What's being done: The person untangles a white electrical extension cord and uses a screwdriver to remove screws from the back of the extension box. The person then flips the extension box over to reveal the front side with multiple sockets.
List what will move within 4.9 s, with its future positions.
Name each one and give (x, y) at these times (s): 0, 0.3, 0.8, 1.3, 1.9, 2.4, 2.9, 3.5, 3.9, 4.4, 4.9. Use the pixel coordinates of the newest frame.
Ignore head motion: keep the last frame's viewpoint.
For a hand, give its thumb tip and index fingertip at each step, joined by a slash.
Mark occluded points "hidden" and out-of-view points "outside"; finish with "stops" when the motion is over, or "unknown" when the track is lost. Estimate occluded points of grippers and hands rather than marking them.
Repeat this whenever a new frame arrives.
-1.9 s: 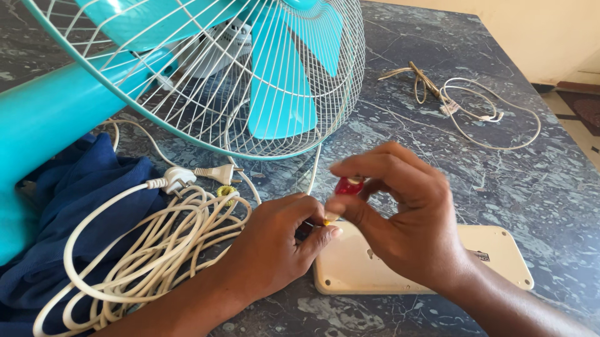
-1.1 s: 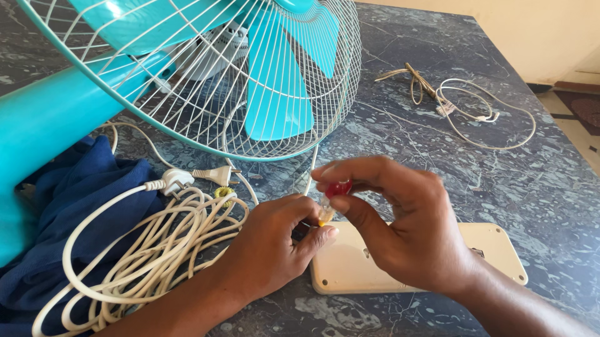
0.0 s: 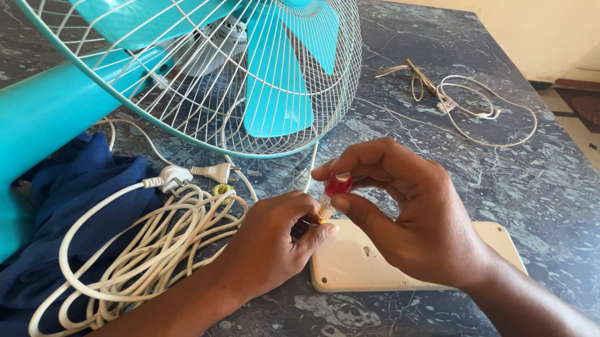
right hand: (343, 203)/(340, 167) (323, 206)/(337, 173) (323, 206)/(330, 169) (342, 205)/(332, 174) (330, 209)/(335, 178) (334, 204)/(333, 169) (333, 198)/(340, 166) (328, 194)/(340, 166) (324, 207)/(332, 173) (348, 203)/(329, 175) (332, 207)/(318, 180)

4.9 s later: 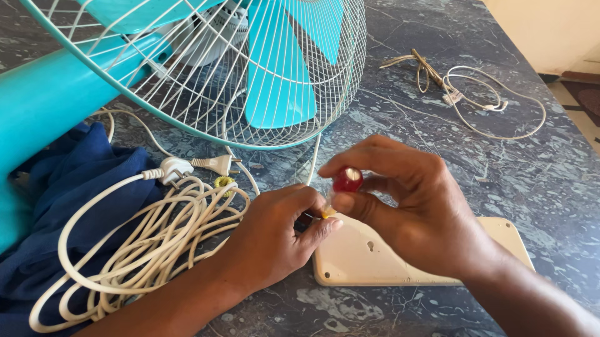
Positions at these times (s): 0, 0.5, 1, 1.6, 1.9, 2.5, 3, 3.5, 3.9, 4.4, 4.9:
red and yellow handled screwdriver: (341, 187) (340, 184) (339, 186) (341, 183) (345, 184) (354, 190) (358, 222) (344, 225) (352, 195) (349, 204) (347, 214)
cream extension box: (422, 252) (422, 252) (422, 252) (422, 252) (422, 252) (427, 249) (419, 233) (417, 229) (410, 224) (409, 209) (415, 210)
left hand: (337, 224)/(319, 216) (337, 224)/(320, 212) (336, 224)/(320, 216) (333, 224)/(321, 217) (351, 290)/(333, 217) (350, 292)/(324, 209) (348, 278)/(325, 194) (348, 274)/(327, 195) (346, 265)/(326, 184) (339, 249)/(323, 175) (342, 252)/(325, 178)
right hand: (338, 201)/(324, 172) (330, 198)/(335, 163) (342, 199)/(328, 168) (331, 203)/(334, 165) (339, 193)/(346, 156) (347, 202)/(349, 170) (357, 247)/(363, 209) (367, 261)/(361, 255) (350, 203)/(356, 172) (346, 213)/(336, 196) (350, 218)/(337, 196)

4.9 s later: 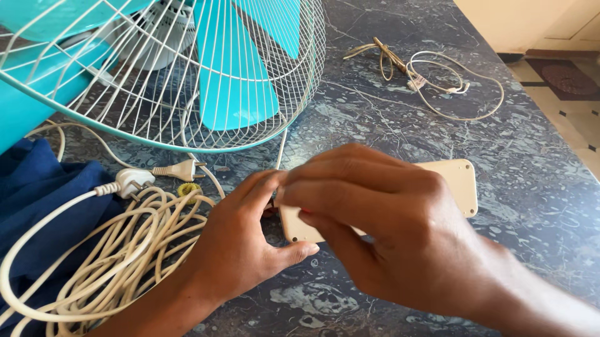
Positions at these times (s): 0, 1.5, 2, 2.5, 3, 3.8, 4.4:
red and yellow handled screwdriver: (305, 213) (306, 199) (314, 209) (314, 213) (311, 223) (312, 216) (309, 224)
right hand: (309, 216)/(293, 195) (302, 229)/(301, 173) (332, 246)/(313, 221) (314, 245)/(315, 201) (309, 261)/(300, 212) (309, 256)/(310, 203) (314, 234)/(301, 217)

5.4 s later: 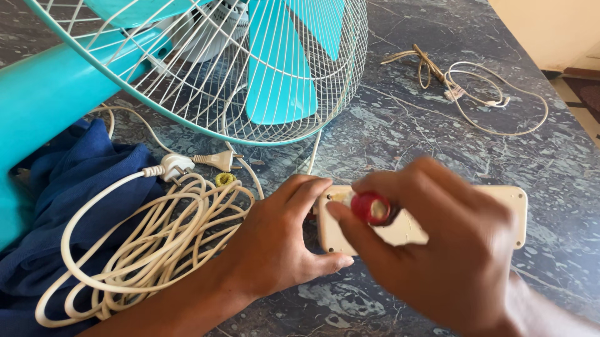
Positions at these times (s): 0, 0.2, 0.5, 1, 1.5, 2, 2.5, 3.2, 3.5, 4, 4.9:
red and yellow handled screwdriver: (361, 204) (358, 202) (357, 211) (358, 216) (377, 188) (387, 246) (507, 154) (453, 129) (447, 131) (413, 154) (403, 150)
metal screwdriver bit: hidden hidden hidden hidden hidden hidden hidden (383, 187) (376, 189) (345, 208) (354, 199)
left hand: (349, 263)/(329, 180) (345, 264)/(326, 184) (348, 265)/(324, 183) (347, 270)/(325, 190) (346, 265)/(326, 202) (342, 266)/(329, 196) (351, 270)/(333, 196) (350, 271)/(338, 199) (352, 275)/(336, 200) (368, 283)/(330, 194) (342, 219)/(325, 214)
right hand: (339, 202)/(358, 183) (346, 217)/(356, 195) (353, 207)/(369, 197) (331, 228)/(330, 182) (340, 198)/(336, 196) (342, 217)/(339, 209) (417, 166)/(421, 179) (415, 163)/(407, 145) (407, 166)/(402, 150) (372, 185)/(374, 178) (383, 174)/(375, 166)

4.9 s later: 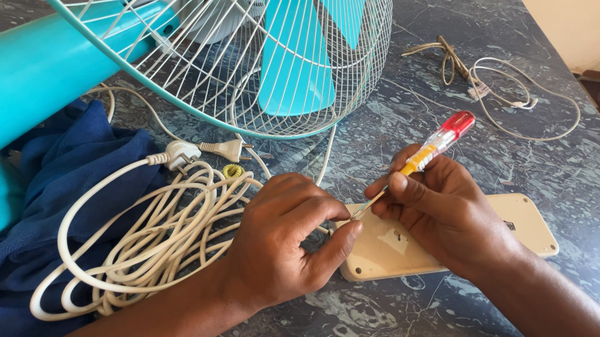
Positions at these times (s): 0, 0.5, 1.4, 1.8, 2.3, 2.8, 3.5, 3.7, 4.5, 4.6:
red and yellow handled screwdriver: (427, 153) (424, 158) (440, 151) (419, 170) (411, 168) (400, 166) (384, 188) (389, 170) (400, 163) (399, 163)
metal screwdriver bit: (368, 203) (361, 185) (300, 202) (318, 202) (314, 188) (302, 180) (304, 198) (318, 179) (335, 168) (337, 169)
left hand: (357, 228)/(339, 221) (336, 199)/(328, 199) (332, 192)/(325, 188) (343, 206)/(342, 200) (343, 197)/(343, 185) (332, 187)/(334, 175) (348, 206)/(339, 212) (341, 191)/(339, 193) (303, 171)/(311, 193) (307, 172)/(314, 194)
right hand: (402, 177)/(394, 168) (432, 146)/(394, 160) (429, 156)/(427, 141) (420, 170)/(405, 158) (409, 174)/(408, 144) (406, 171)/(412, 139) (388, 193)/(395, 173) (406, 174)/(410, 152) (419, 161)/(426, 148) (418, 162)/(424, 148)

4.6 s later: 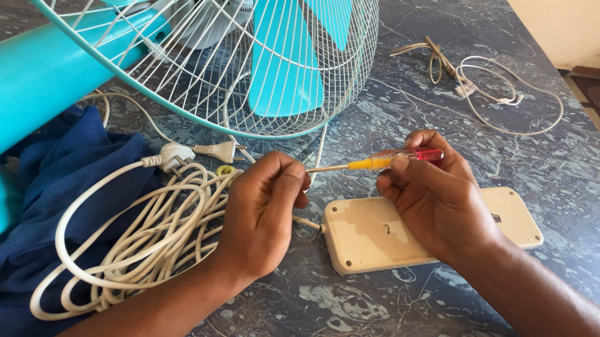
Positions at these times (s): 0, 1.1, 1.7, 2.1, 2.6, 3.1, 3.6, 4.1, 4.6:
red and yellow handled screwdriver: (386, 161) (386, 169) (423, 171) (448, 213) (434, 261) (414, 279) (398, 291) (380, 297) (375, 288)
cream extension box: (432, 231) (432, 231) (434, 228) (436, 230) (440, 229) (437, 227) (436, 226) (437, 222) (431, 205)
metal screwdriver bit: (326, 168) (327, 182) (362, 211) (361, 215) (357, 259) (353, 261) (348, 261) (344, 258) (340, 252)
left hand: (297, 171)/(304, 193) (315, 184)/(308, 200) (359, 284)/(333, 187) (345, 269)/(345, 186) (343, 268)/(342, 185) (344, 270)/(343, 184) (343, 270)/(343, 182) (341, 264)/(342, 179) (334, 242)/(333, 160)
right hand: (405, 159)/(410, 146) (396, 166)/(399, 157) (427, 168)/(443, 132) (434, 211)/(482, 169) (416, 260)/(482, 224) (402, 286)/(412, 261) (383, 305)/(396, 278) (371, 324)/(390, 314) (373, 290)/(389, 306)

